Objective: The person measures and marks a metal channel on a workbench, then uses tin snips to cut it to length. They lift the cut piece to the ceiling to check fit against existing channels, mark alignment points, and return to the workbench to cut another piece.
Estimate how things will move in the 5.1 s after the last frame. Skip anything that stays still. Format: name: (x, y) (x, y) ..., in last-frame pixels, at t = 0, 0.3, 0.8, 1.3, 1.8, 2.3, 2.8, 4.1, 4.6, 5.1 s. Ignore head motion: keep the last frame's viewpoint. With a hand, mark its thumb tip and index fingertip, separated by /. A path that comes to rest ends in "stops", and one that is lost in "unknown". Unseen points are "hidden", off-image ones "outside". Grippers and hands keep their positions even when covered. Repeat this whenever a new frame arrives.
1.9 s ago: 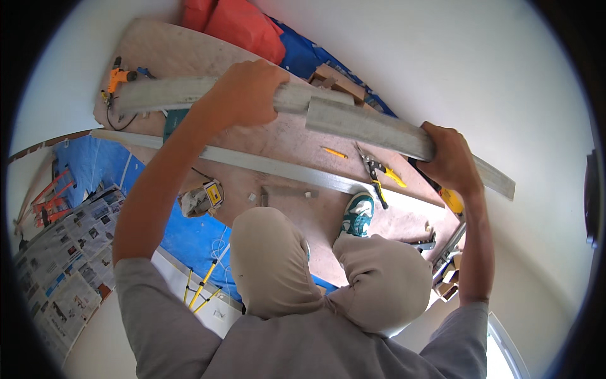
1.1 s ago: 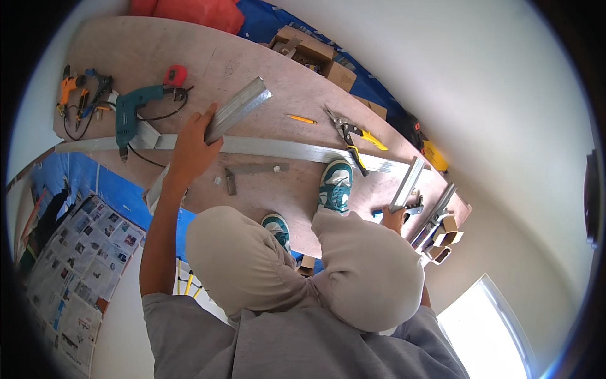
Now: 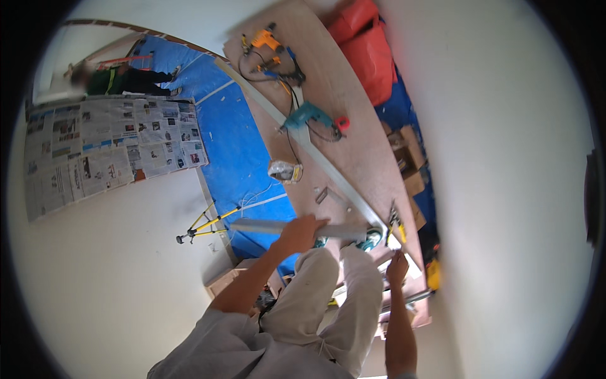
short silver metal channel: (298, 229) (297, 279) (304, 202) hidden hidden hidden hidden hidden hidden hidden
yellow pencil: (393, 254) (398, 298) hidden hidden hidden hidden hidden hidden hidden hidden
left hand: (315, 237)/(328, 220) (317, 291)/(331, 276) (333, 214)/(343, 199) unknown
right hand: (396, 254)/(396, 249) (402, 303)/(409, 291) (478, 320)/(499, 294) unknown

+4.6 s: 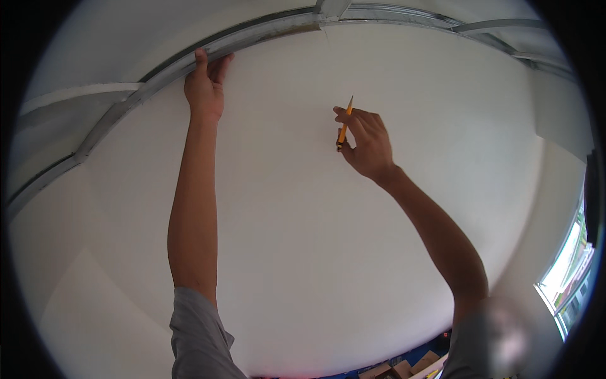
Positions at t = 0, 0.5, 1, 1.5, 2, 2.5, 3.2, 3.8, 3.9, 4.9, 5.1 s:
short silver metal channel: (213, 51) (215, 51) (217, 48) (217, 46) (221, 40) (221, 41) (216, 49) (214, 47) (214, 46) (223, 44) (220, 45)
yellow pencil: (346, 123) (355, 123) (356, 120) (359, 117) (362, 117) (364, 118) (348, 122) (344, 126) (344, 125) outside outside
left hand: (198, 50)/(212, 51) (207, 43)/(211, 52) (215, 37)/(212, 40) (221, 35)/(202, 38) (224, 33)/(209, 37) (219, 30)/(211, 37) (204, 41)/(217, 39) (196, 45)/(209, 46) (196, 45)/(209, 46) (209, 38)/(205, 41) (211, 38)/(211, 39)
right hand: (343, 137)/(340, 120) (345, 128)/(346, 115) (348, 126)/(348, 113) (352, 122)/(350, 108) (355, 121)/(352, 106) (360, 122)/(356, 108) (343, 134)/(340, 117) (338, 134)/(337, 121) (338, 134)/(337, 121) outside outside

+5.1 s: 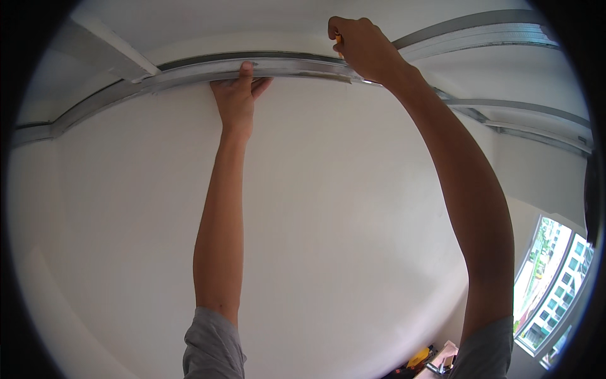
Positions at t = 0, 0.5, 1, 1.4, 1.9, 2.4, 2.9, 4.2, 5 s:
yellow pencil: (339, 42) (341, 42) (343, 43) (358, 53) (383, 73) (369, 82) (366, 80) (358, 123) (172, 74)
left hand: (252, 59)/(241, 59) (252, 57)/(239, 60) (252, 59)/(241, 62) (250, 60)/(236, 67) (253, 59)/(241, 64) (246, 60)/(223, 66) (243, 61)/(223, 63) (238, 61)/(221, 65) (260, 64)/(246, 66)
right hand: (341, 46)/(341, 42) (350, 55)/(346, 52) (348, 44)/(348, 45) (348, 53)/(344, 57) (376, 75)/(385, 64) (372, 93)/(368, 82) (368, 90)/(365, 79) (364, 120)/(358, 116) (178, 79)/(173, 69)

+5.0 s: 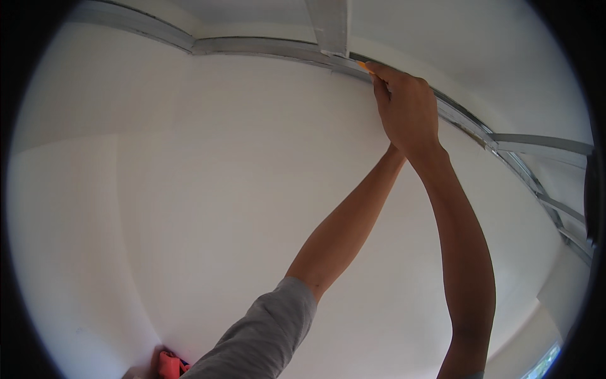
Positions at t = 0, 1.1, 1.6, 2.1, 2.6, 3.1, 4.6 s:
yellow pencil: (369, 69) (373, 45) (365, 51) (356, 67) (349, 63) stops
left hand: (426, 97)/(412, 91) (430, 97)/(407, 88) (430, 97)/(407, 86) (428, 98)/(417, 95) (430, 91)/(417, 112) (433, 94)/(426, 109) (429, 89)/(412, 116)
right hand: (375, 77)/(370, 65) (374, 41)/(381, 51) (368, 50)/(368, 52) (360, 75)/(359, 66) (354, 72)/(354, 67) stops

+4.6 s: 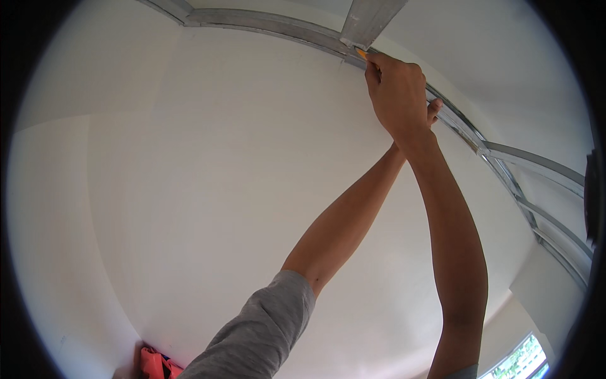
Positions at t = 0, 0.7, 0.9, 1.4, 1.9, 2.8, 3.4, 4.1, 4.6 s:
short silver metal channel: (430, 99) (434, 102) (431, 100) (432, 99) (424, 100) (366, 222) (373, 251) (336, 328) (351, 364)
yellow pencil: (365, 57) (369, 55) (366, 55) (365, 53) (387, 136) (424, 315) outside outside outside
left hand: (441, 96)/(418, 118) (438, 99)/(425, 111) (438, 101)/(423, 110) (438, 99)/(426, 109) (439, 99)/(414, 89) (387, 232)/(379, 211) (369, 246)/(363, 228) (342, 322)/(342, 310) (354, 371)/(357, 362)
right hand: (370, 65)/(369, 62) (375, 59)/(375, 65) (373, 61)/(373, 65) (372, 58)/(370, 59) (397, 149)/(394, 139) (426, 324)/(429, 318) outside outside outside

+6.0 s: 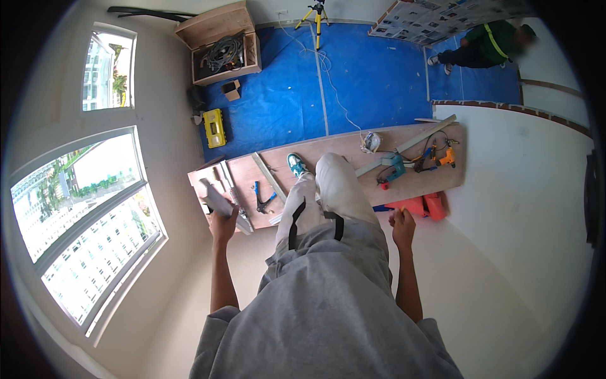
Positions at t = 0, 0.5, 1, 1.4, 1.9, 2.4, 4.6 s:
short silver metal channel: (223, 207) (224, 201) (258, 114) (230, 86) (212, 101) (250, 93) (290, 105)
short silver metal channel: (270, 178) (270, 178) (270, 178) (270, 178) (270, 178) (270, 178) (281, 187)
yellow pencil: (399, 211) (375, 187) (387, 132) (358, 96) (270, 37) (237, 1) (238, 179)
left hand: (236, 208)/(229, 203) (236, 204)/(230, 201) (268, 115)/(261, 111) (234, 91)/(229, 87) (216, 96)/(213, 100) (248, 89)/(250, 94) (287, 111)/(289, 105)
right hand: (398, 208)/(394, 214) (373, 189)/(370, 189) (386, 133)/(384, 134) (362, 105)/(362, 111) (269, 41)/(271, 40) (235, 6)/outside (270, 161)/(265, 175)

